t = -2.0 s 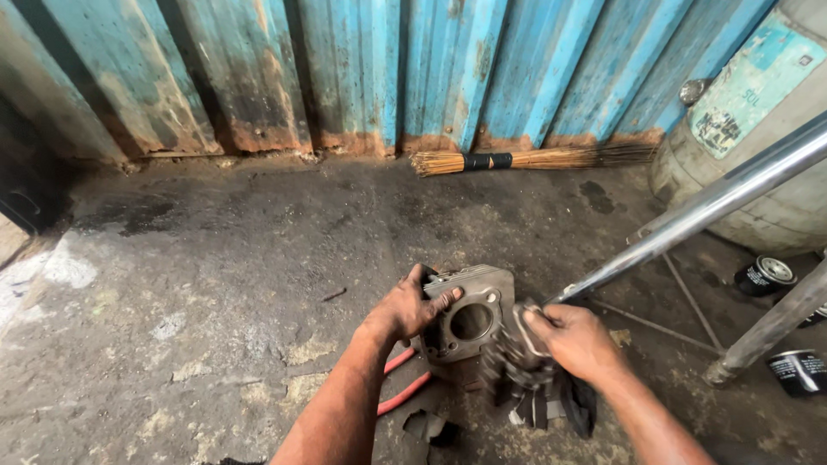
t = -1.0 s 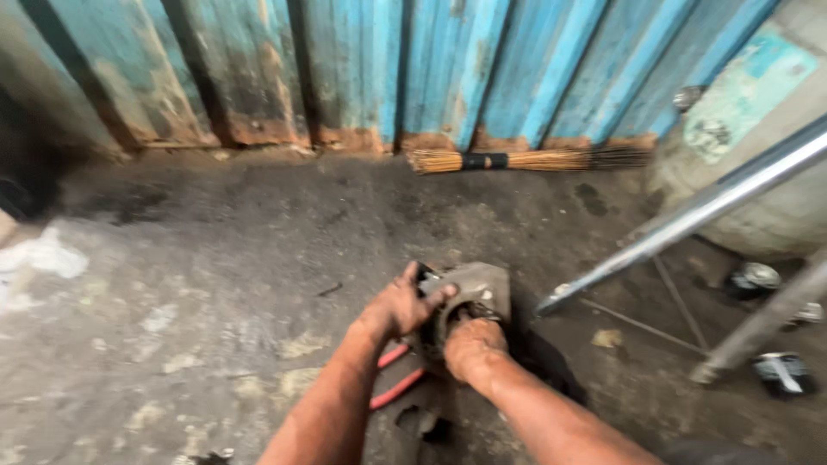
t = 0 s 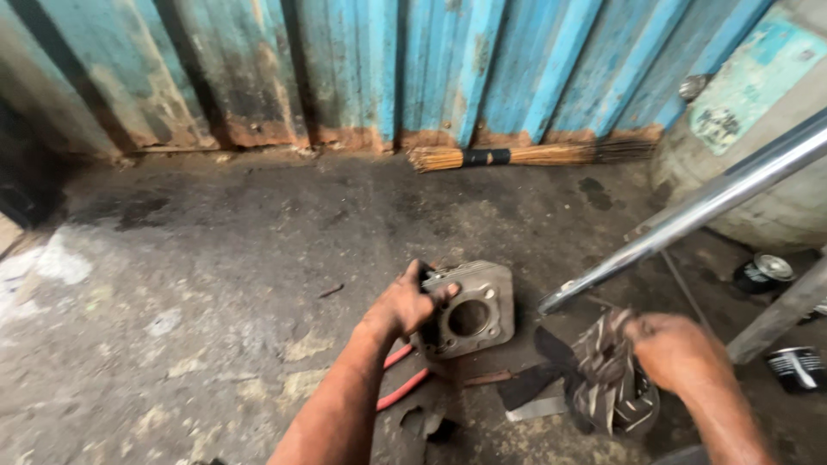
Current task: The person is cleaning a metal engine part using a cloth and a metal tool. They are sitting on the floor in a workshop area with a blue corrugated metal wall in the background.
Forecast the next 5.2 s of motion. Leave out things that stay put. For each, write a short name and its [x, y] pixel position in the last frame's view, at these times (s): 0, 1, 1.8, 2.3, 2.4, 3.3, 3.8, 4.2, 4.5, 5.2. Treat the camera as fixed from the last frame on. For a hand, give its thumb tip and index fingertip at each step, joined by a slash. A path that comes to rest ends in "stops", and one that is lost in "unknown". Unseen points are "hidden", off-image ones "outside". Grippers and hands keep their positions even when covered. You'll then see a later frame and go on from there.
finned metal engine cylinder: [465, 309] [466, 303] [467, 311] [465, 305] [461, 306] [448, 308] [458, 304] [461, 284] [437, 278] [423, 267]
dark striped cloth: [602, 375] [548, 366] [551, 428] [535, 418] [543, 416] [550, 393] stops
small piece of sandpaper: [423, 424] [423, 424] [423, 424] [423, 424] [423, 424] [423, 424] [423, 424] [423, 424] [422, 395] [472, 324]
left hand: [458, 285]/[427, 268] [457, 287]/[418, 266] [460, 291]/[426, 274] [456, 284]/[426, 271] [459, 286]/[424, 267] [421, 287]/[415, 239] [477, 274]/[433, 280] [460, 273]/[442, 254] [439, 249]/[425, 233] [421, 251]/[398, 220]
right hand: [623, 320]/[632, 324] [475, 357]/[471, 334] [534, 395]/[486, 368] [530, 379]/[528, 371] [529, 390]/[543, 350] [444, 365]/[486, 298] [442, 352]/[486, 295] [422, 388]/[452, 307] [426, 439]/[410, 401] [481, 334]/[475, 319]

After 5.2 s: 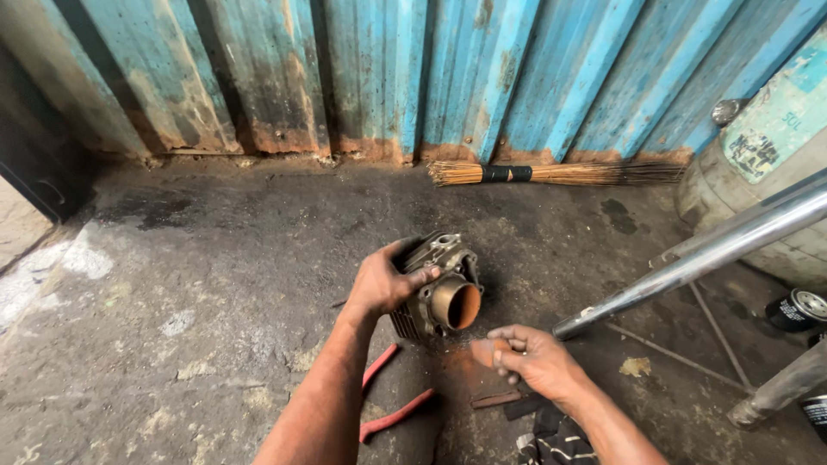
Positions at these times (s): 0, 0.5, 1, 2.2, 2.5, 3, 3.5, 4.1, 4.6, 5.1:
finned metal engine cylinder: [439, 289] [442, 293] [450, 300] [464, 335] [464, 334] [465, 342] [471, 331] stops
small piece of sandpaper: [487, 351] [511, 345] [487, 355] [463, 351] hidden hidden hidden hidden hidden hidden
left hand: [438, 273]/[417, 239] [441, 276]/[419, 242] [459, 285]/[409, 246] [456, 311]/[422, 291] [457, 311]/[419, 291] [457, 318]/[419, 294] [459, 322]/[425, 296] [466, 324]/[427, 302] stops
right hand: [496, 362]/[491, 346] [507, 349]/[511, 351] [501, 371]/[493, 351] [478, 403]/[470, 351] [450, 404]/[461, 350] [458, 441]/[452, 360] [495, 413]/[491, 354] [487, 355]/[500, 358] [530, 426]/[503, 350] [507, 406]/[493, 345]

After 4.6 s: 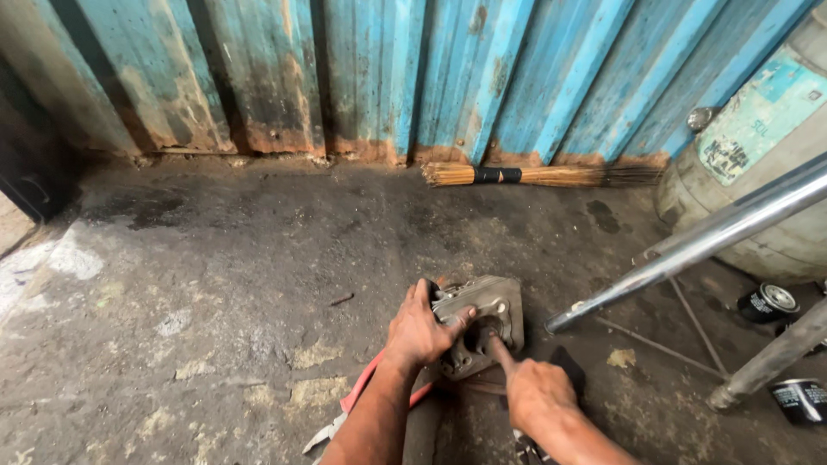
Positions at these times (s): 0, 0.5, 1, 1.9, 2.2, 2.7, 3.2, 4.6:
dark striped cloth: [538, 444] [538, 444] [538, 444] [575, 434] [571, 431] [568, 418] stops
small piece of sandpaper: hidden hidden [545, 345] hidden hidden [513, 336] hidden hidden
right hand: [531, 406]/[503, 338] [510, 389]/[494, 333] [554, 348]/[539, 349] [543, 401]/[555, 388] [544, 399]/[555, 382] [520, 341]/[516, 340] [485, 381]/[477, 335] [495, 428]/[487, 352]

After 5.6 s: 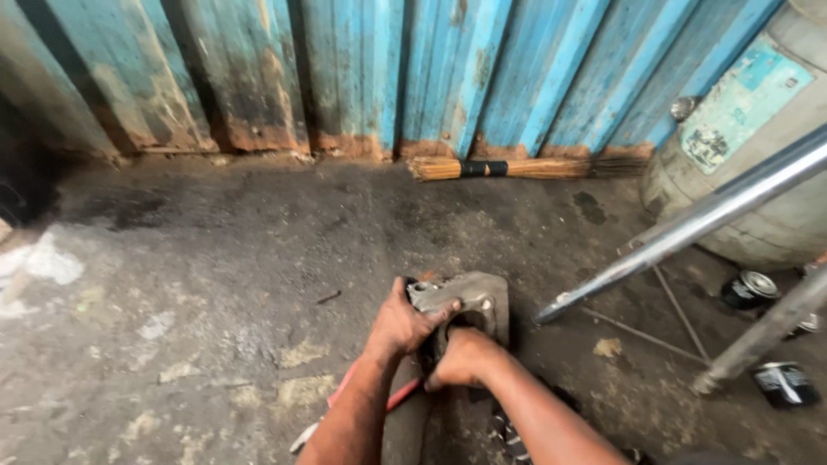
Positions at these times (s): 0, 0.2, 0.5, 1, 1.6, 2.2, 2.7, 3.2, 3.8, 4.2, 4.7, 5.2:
right hand: [433, 391]/[451, 352] [469, 424]/[468, 339] [468, 393]/[468, 352] [459, 404]/[464, 331] [436, 392]/[455, 332] [445, 410]/[459, 333] [466, 410]/[466, 338] [465, 378]/[464, 338] [492, 408]/[475, 339] [500, 409]/[480, 334] [494, 394]/[482, 325] [472, 374]/[470, 312]

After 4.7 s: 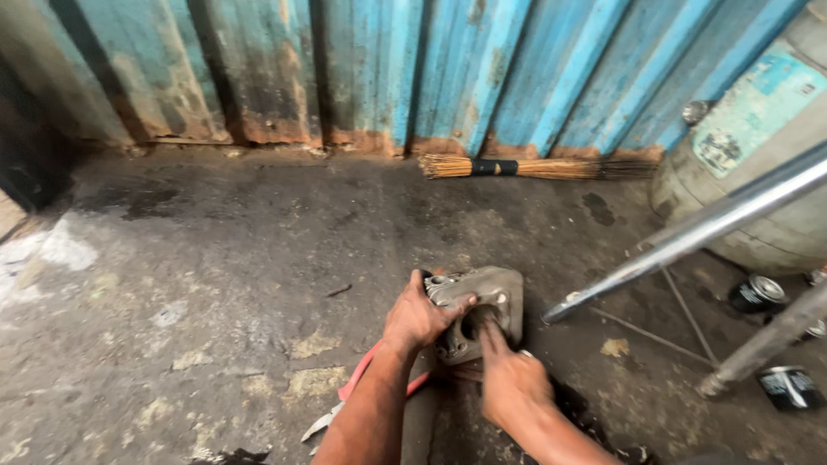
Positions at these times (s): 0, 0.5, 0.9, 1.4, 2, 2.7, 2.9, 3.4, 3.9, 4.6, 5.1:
finned metal engine cylinder: [478, 311] [479, 311] [476, 310] [478, 308] [472, 308] [456, 307] [455, 308] [455, 309] [461, 311] [467, 309] [468, 310]
left hand: [473, 304]/[426, 283] [475, 306]/[428, 283] [474, 308]/[429, 279] [477, 305]/[435, 278] [464, 315]/[449, 260] [449, 307]/[432, 257] [447, 308]/[431, 262] [451, 315]/[440, 264] [449, 314]/[438, 263] [465, 317]/[457, 264] [463, 317]/[452, 263]
right hand: [501, 394]/[490, 326] [479, 375]/[477, 313] [481, 379]/[479, 312] [491, 382]/[484, 322] [476, 380]/[470, 330] [453, 394]/[453, 329] [444, 396]/[451, 327] [427, 385]/[447, 359] [434, 417]/[454, 328] [443, 396]/[460, 352] [448, 397]/[459, 339]

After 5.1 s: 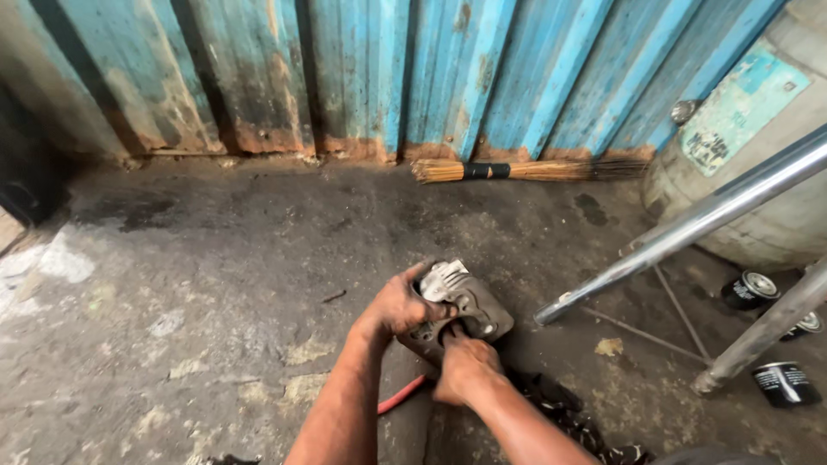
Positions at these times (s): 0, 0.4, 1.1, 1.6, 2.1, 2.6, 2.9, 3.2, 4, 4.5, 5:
left hand: [452, 316]/[442, 263] [453, 316]/[442, 263] [462, 319]/[453, 265] [459, 314]/[443, 262] [458, 315]/[444, 262] [442, 306]/[426, 258] [442, 310]/[425, 260] [441, 309]/[429, 259] [462, 312]/[447, 260] [463, 310]/[449, 262] [445, 299]/[423, 256]
right hand: [439, 396]/[450, 339] [418, 400]/[450, 335] [454, 403]/[462, 335] [449, 385]/[455, 340] [430, 397]/[451, 344] [438, 408]/[449, 330] [422, 393]/[441, 330] [444, 415]/[451, 341] [481, 409]/[470, 341] [459, 376]/[454, 328] [486, 368]/[482, 369]

